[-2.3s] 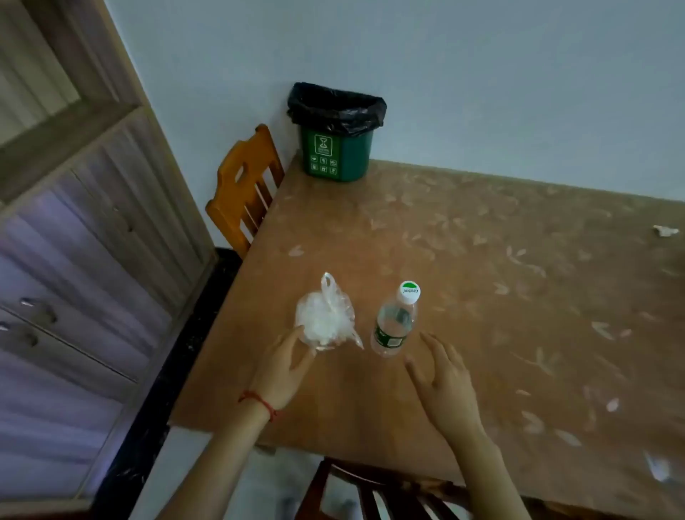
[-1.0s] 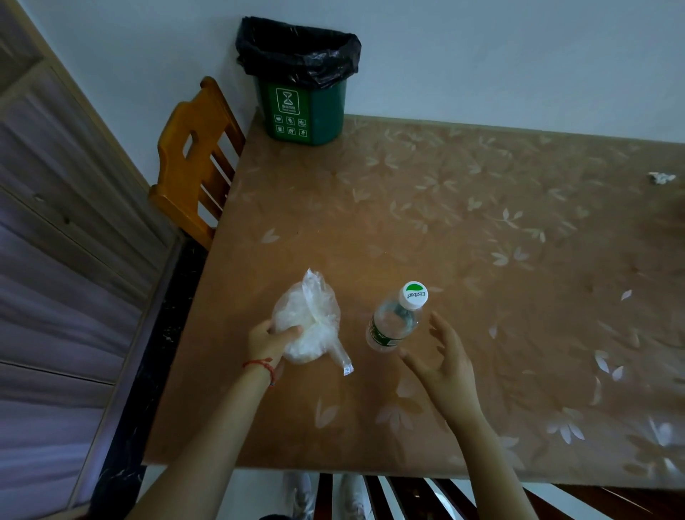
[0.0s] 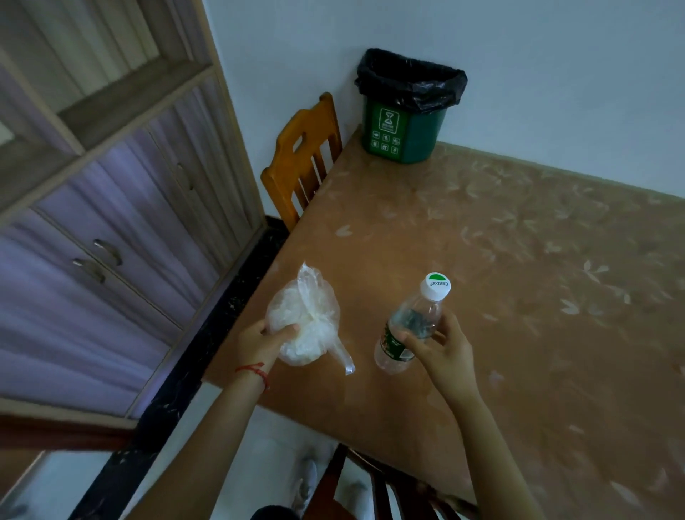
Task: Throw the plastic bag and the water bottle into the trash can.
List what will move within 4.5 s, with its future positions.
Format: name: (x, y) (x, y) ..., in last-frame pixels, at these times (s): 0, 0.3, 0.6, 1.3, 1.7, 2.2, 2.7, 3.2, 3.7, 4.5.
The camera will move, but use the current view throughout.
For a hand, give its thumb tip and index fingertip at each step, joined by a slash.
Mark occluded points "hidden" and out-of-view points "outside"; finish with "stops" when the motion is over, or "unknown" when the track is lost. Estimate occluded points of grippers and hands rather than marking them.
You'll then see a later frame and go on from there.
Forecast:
knotted translucent plastic bag: (305, 319) (237, 351) (122, 412) outside outside outside outside (18, 244) (93, 186) (181, 94)
green-label water bottle: (410, 326) (362, 332) (274, 357) outside outside outside (24, 295) (77, 273) (147, 200) (218, 97)
left hand: (302, 323)/(290, 322) (232, 359)/(223, 359) (116, 428)/(110, 426) outside outside outside outside (10, 249)/(5, 244) (86, 190)/(81, 182) (175, 95)/(170, 91)
right hand: (398, 333)/(418, 306) (349, 350)/(363, 314) (255, 391)/(267, 338) outside outside outside outside (23, 271)/(84, 252) (113, 193)/(149, 181) (198, 86)/(220, 80)

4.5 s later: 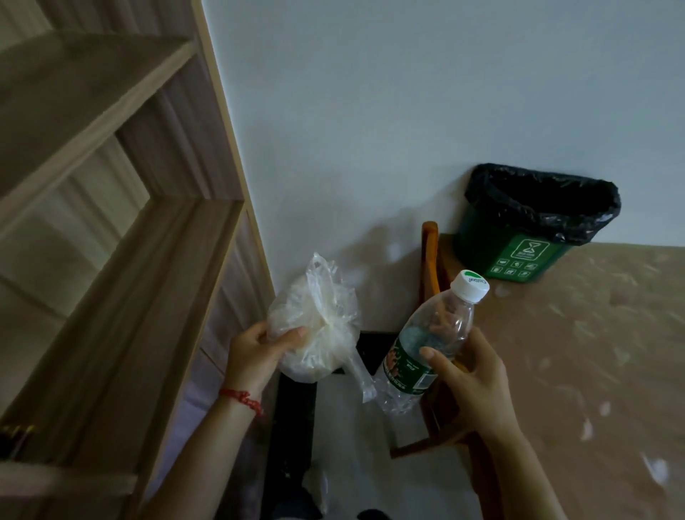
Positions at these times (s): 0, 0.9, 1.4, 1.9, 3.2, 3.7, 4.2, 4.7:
knotted translucent plastic bag: (315, 323) (351, 214) (415, 201) (460, 200) (476, 195) (506, 178) (540, 171) (518, 201)
green-label water bottle: (428, 343) (421, 207) (470, 202) (523, 208) (565, 175) hidden hidden hidden
left hand: (307, 328)/(296, 323) (345, 200)/(337, 204) (405, 185)/(401, 181) (449, 182)/(448, 176) (470, 176)/(470, 171) (500, 160)/(499, 157) (542, 152)/(527, 159) (523, 185)/(524, 174)
right hand: (425, 355)/(435, 320) (414, 204)/(426, 195) (469, 197)/(486, 196) (519, 200)/(546, 203) (583, 149)/(586, 175) (537, 216)/(569, 218) (522, 243)/(546, 258) (516, 252)/(545, 262)

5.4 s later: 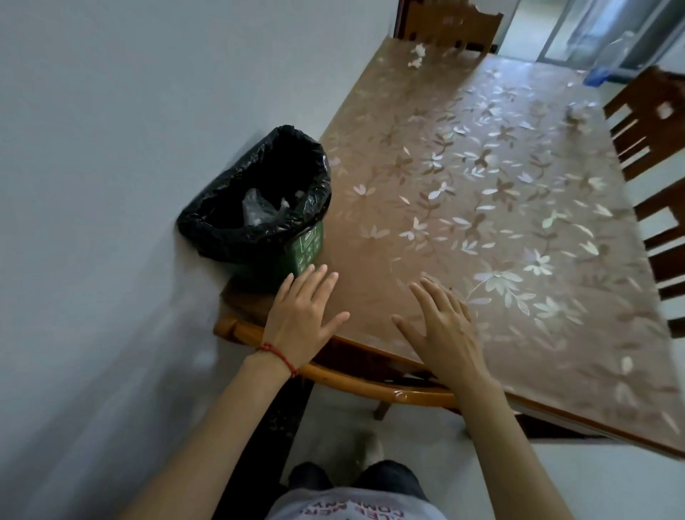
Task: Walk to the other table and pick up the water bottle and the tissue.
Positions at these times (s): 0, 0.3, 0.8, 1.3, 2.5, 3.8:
left hand: (345, 310)/(329, 279) (389, 317)/(373, 290) (504, 332)/(476, 311) (592, 427)/(581, 397) outside outside
right hand: (393, 318)/(414, 287) (453, 324)/(472, 301) (585, 387)/(604, 383) outside outside outside

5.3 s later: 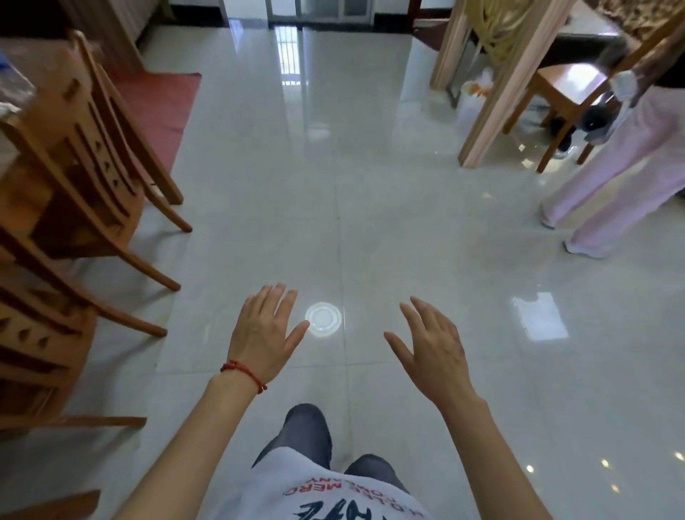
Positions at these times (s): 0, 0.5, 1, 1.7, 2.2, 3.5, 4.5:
blue-label Aquafina water bottle: (11, 81) (11, 81) (11, 81) (11, 81) (11, 81) (11, 81) outside
left hand: (307, 307)/(287, 307) (284, 174)/(270, 186) (271, 111)/(259, 129) (247, 46)/(237, 70) (199, 37)/(188, 51) (62, 14)/(56, 45) outside
right hand: (390, 328)/(405, 312) (341, 188)/(354, 184) (324, 114)/(335, 116) (295, 46)/(304, 51) (236, 12)/(246, 26) outside/(79, 5) outside

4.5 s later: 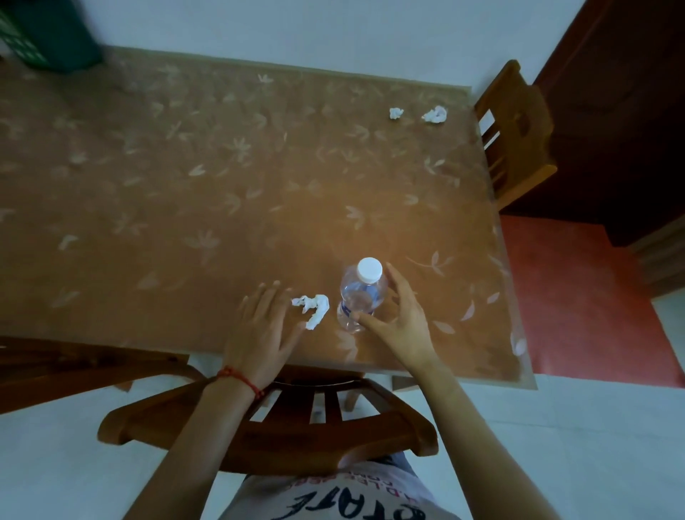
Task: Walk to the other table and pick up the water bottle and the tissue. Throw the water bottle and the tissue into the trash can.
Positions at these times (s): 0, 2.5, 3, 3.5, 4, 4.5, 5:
blue-label Aquafina water bottle: (361, 296) (308, 301) (178, 374) outside outside outside outside
crumpled white tissue: (312, 309) (179, 352) outside outside outside outside outside
left hand: (303, 318)/(289, 292) (186, 334)/(177, 336) outside outside outside outside outside
right hand: (349, 313)/(384, 263) (296, 304)/(298, 264) unknown

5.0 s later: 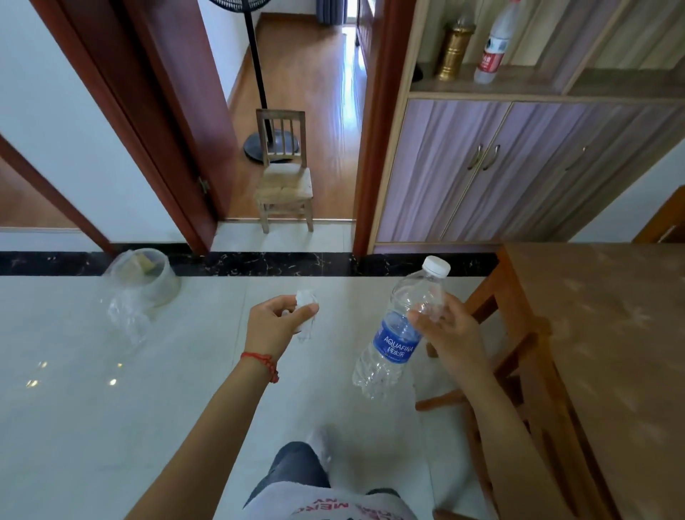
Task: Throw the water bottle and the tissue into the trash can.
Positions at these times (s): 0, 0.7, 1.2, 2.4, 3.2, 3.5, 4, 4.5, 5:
blue-label Aquafina water bottle: (401, 328) (416, 177) (432, 131) (518, 152) (664, 138) outside outside outside outside
crumpled white tissue: (306, 311) (357, 163) (386, 122) (505, 134) (635, 123) (682, 116) outside outside outside
left hand: (315, 305)/(310, 306) (364, 159)/(360, 158) (397, 117)/(390, 123) (511, 136)/(510, 133) (641, 127)/(642, 121) outside outside outside outside
right hand: (412, 309)/(424, 292) (421, 165)/(429, 158) (437, 126)/(445, 116) (533, 139)/(546, 160) (679, 129)/outside outside outside outside outside

